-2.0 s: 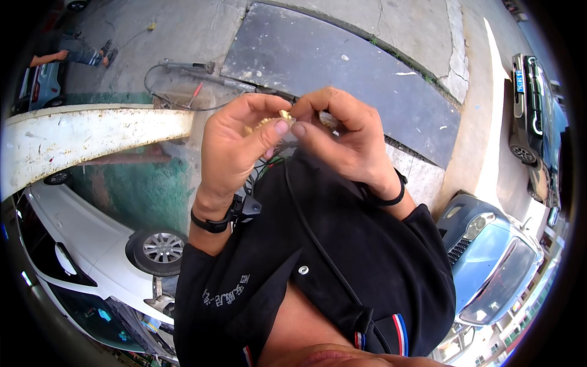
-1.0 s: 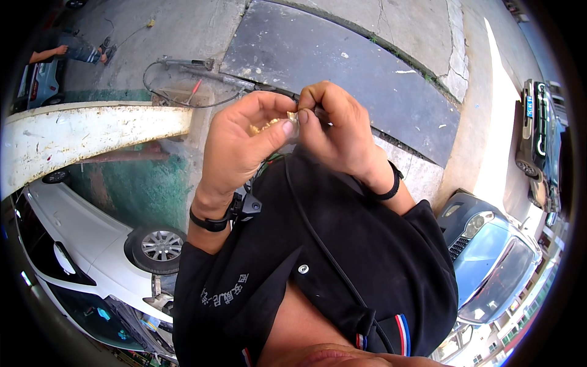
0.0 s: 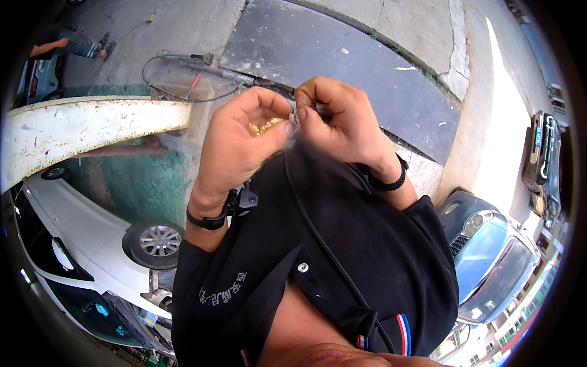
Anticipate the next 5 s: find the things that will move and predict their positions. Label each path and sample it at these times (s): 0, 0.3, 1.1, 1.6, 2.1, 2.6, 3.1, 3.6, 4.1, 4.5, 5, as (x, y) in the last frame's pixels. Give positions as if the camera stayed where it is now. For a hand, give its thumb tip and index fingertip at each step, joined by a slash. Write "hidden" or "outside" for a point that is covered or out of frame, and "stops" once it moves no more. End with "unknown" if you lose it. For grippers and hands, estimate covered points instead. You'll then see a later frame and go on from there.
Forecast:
pale walnut kernel piece: (293, 118) (294, 131) (306, 109) (293, 105) (287, 105) (278, 105) (274, 101) (269, 86) (269, 93) (268, 88) (258, 86)
handful of yellow walnut kernels: (263, 127) (261, 133) (245, 116) (250, 126) (255, 135) (242, 133) (229, 137) (236, 123) (227, 115) (227, 118) (224, 114)
left hand: (290, 128)/(289, 109) (290, 134)/(281, 109) (282, 111)/(270, 86) (283, 118)/(286, 105) (276, 108)/(273, 106) (268, 107)/(261, 106) (261, 119)/(254, 120) (266, 101)/(259, 93) (259, 101)/(259, 103) (262, 101)/(257, 94) (251, 96)/(245, 86)
right hand: (299, 114)/(302, 108) (305, 98)/(301, 101) (299, 127)/(285, 96) (306, 125)/(277, 73) (293, 116)/(268, 88) (282, 117)/(271, 93) (275, 112)/(273, 90) (279, 92)/(280, 77) (276, 109)/(277, 87) (274, 101)/(270, 78) (272, 99)/(266, 81)

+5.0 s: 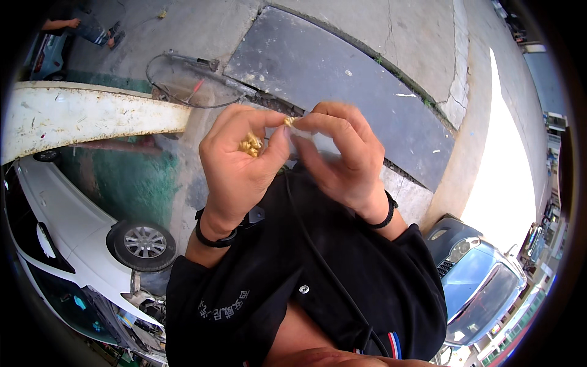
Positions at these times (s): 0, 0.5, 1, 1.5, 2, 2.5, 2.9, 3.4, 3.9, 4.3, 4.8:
pale walnut kernel piece: (291, 122) (292, 130) (297, 135) (294, 147) (299, 145) (305, 141) (303, 141) (289, 133) (286, 131) (277, 121) (267, 128)
handful of yellow walnut kernels: (251, 145) (250, 147) (248, 151) (256, 154) (253, 162) (266, 181) (260, 177) (252, 172) (248, 167) (243, 167) (237, 166)
left hand: (281, 130)/(277, 120) (275, 131)/(276, 123) (284, 139)/(283, 137) (286, 146)/(288, 146) (293, 150)/(289, 137) (292, 155)/(293, 143) (298, 154)/(297, 130) (280, 144)/(279, 131) (277, 140)/(279, 126) (259, 131)/(278, 124) (249, 140)/(266, 134)
right hand: (302, 137)/(302, 121) (299, 144)/(309, 128) (296, 151)/(307, 127) (295, 156)/(301, 139) (304, 157)/(304, 135) (307, 150)/(296, 139) (305, 148)/(303, 145) (297, 141)/(299, 127) (296, 138)/(293, 125) (305, 144)/(302, 128) (317, 220)/(333, 165)

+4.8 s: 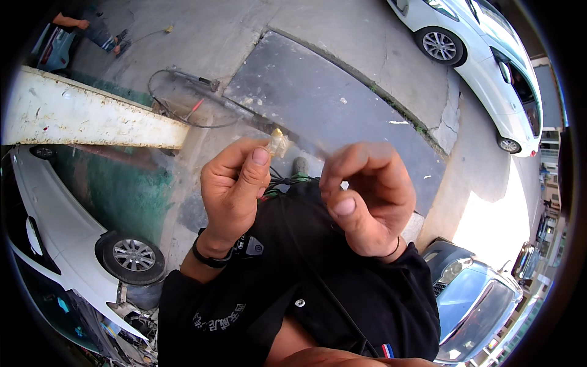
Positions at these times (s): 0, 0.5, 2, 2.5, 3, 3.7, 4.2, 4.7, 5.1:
pale walnut kernel piece: (277, 142) (280, 144) (282, 149) (277, 141) (281, 141) (295, 154) (307, 166) (293, 163) (287, 160)
handful of yellow walnut kernels: (246, 175) (240, 175) (259, 179) (256, 173) (259, 174) (265, 174) (269, 174) (268, 179) (267, 182)
left hand: (261, 151)/(275, 148) (266, 154)/(267, 148) (257, 137)/(280, 160) (252, 135)/(279, 149) (262, 138)/(278, 152) (280, 150)/(291, 161) (295, 164)/(297, 174) (277, 158)/(286, 169) (270, 153)/(284, 166)
right hand: (327, 213)/(340, 167) (287, 155)/(294, 150) (307, 162)/(309, 156) (283, 150)/(290, 142) (286, 146)/(286, 142) (306, 152)/(301, 153) (315, 162)/(311, 162) (319, 155)/(317, 159) (309, 164)/(309, 152)

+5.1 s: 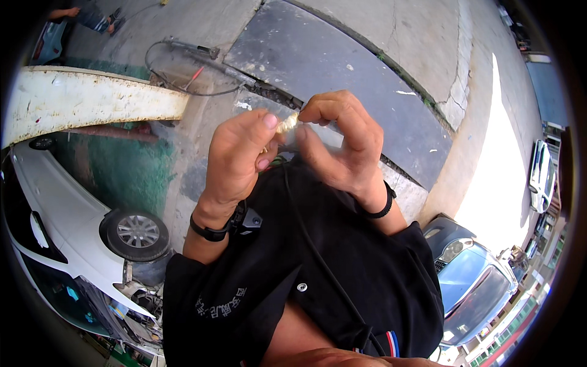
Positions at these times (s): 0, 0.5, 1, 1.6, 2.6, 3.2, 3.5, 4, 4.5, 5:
pale walnut kernel piece: (288, 123) (298, 132) (301, 127) (296, 131) (289, 129) (294, 120) (292, 127) (292, 128) (289, 117) (290, 123)
handful of yellow walnut kernels: (264, 150) (268, 156) hidden hidden (257, 153) (238, 147) (245, 146) (253, 146) (254, 151) (261, 147)
left hand: (268, 116)/(283, 130) (275, 119)/(292, 137) (274, 115)/(289, 135) (286, 132)/(289, 133) (279, 130)/(272, 124) (275, 131)/(271, 127) (284, 133)/(280, 120) (279, 129)/(278, 117) (279, 123)/(277, 112) (284, 121)/(277, 115)
right hand: (313, 128)/(314, 114) (325, 112)/(331, 113) (314, 135)/(307, 124) (307, 149)/(303, 130) (297, 143)/(296, 128) (301, 138)/(308, 118) (306, 140)/(311, 129) (306, 139)/(308, 130) (300, 133)/(303, 126) (299, 139)/(300, 132)

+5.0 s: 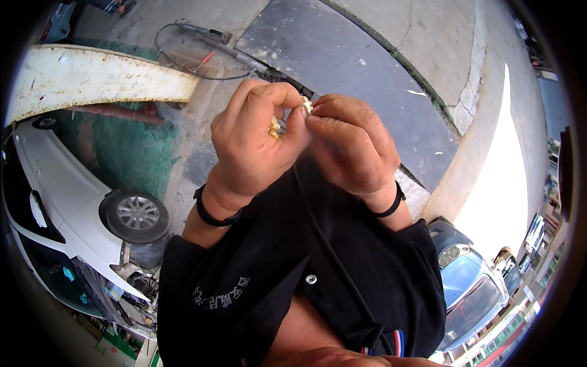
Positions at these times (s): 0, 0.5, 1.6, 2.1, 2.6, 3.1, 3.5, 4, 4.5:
pale walnut kernel piece: (306, 106) (312, 112) (295, 103) (311, 88) (306, 86) (304, 90) (306, 94) (316, 88) (313, 93)
handful of yellow walnut kernels: (274, 128) (264, 125) (284, 124) (261, 113) (262, 111) (264, 112) (265, 112) hidden hidden
left hand: (299, 104)/(294, 96) (287, 107)/(279, 103) (287, 124)/(307, 73) (297, 102)/(295, 82) (294, 97)/(294, 84) (291, 95)/(290, 93) (291, 90)/(285, 88) (298, 101)/(304, 89) (299, 103)/(304, 96)
right hand: (313, 124)/(317, 115) (319, 128)/(332, 116) (309, 107)/(310, 91) (323, 91)/(314, 74) (319, 92)/(306, 72) (312, 97)/(304, 81) (315, 93)/(302, 84) (328, 85)/(313, 80) (322, 93)/(312, 90)

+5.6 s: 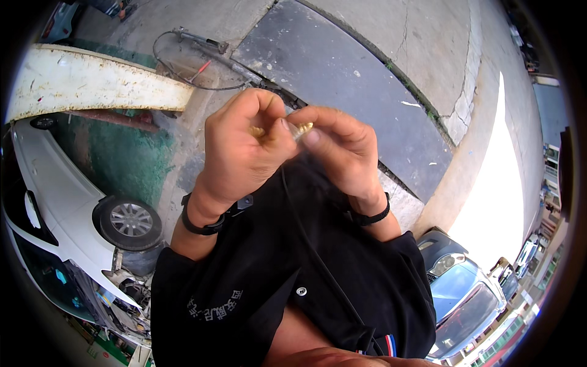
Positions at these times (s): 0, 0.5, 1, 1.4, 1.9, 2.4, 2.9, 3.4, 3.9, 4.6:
pale walnut kernel piece: (303, 129) (310, 134) (316, 128) (310, 128) (308, 130) (309, 131) (311, 119) (309, 125) (307, 124) (294, 138)
handful of yellow walnut kernels: (257, 132) (263, 138) (258, 145) (264, 140) (261, 140) hidden hidden hidden hidden (255, 149)
left hand: (283, 122)/(277, 118) (289, 123)/(285, 124) (300, 127)/(293, 118) (299, 125)/(291, 124) (288, 124)/(277, 125) (273, 128)/(265, 128) (250, 135)/(253, 120) (290, 135)/(297, 127) (287, 138)/(287, 132) (279, 135)/(273, 134)
right hand: (307, 134)/(292, 116) (314, 135)/(298, 123) (318, 129)/(305, 112) (312, 132)/(301, 113) (313, 144)/(304, 113) (321, 138)/(311, 114) (329, 122)/(313, 105) (328, 113)/(312, 113) (316, 131)/(319, 123) (312, 137)/(307, 131)

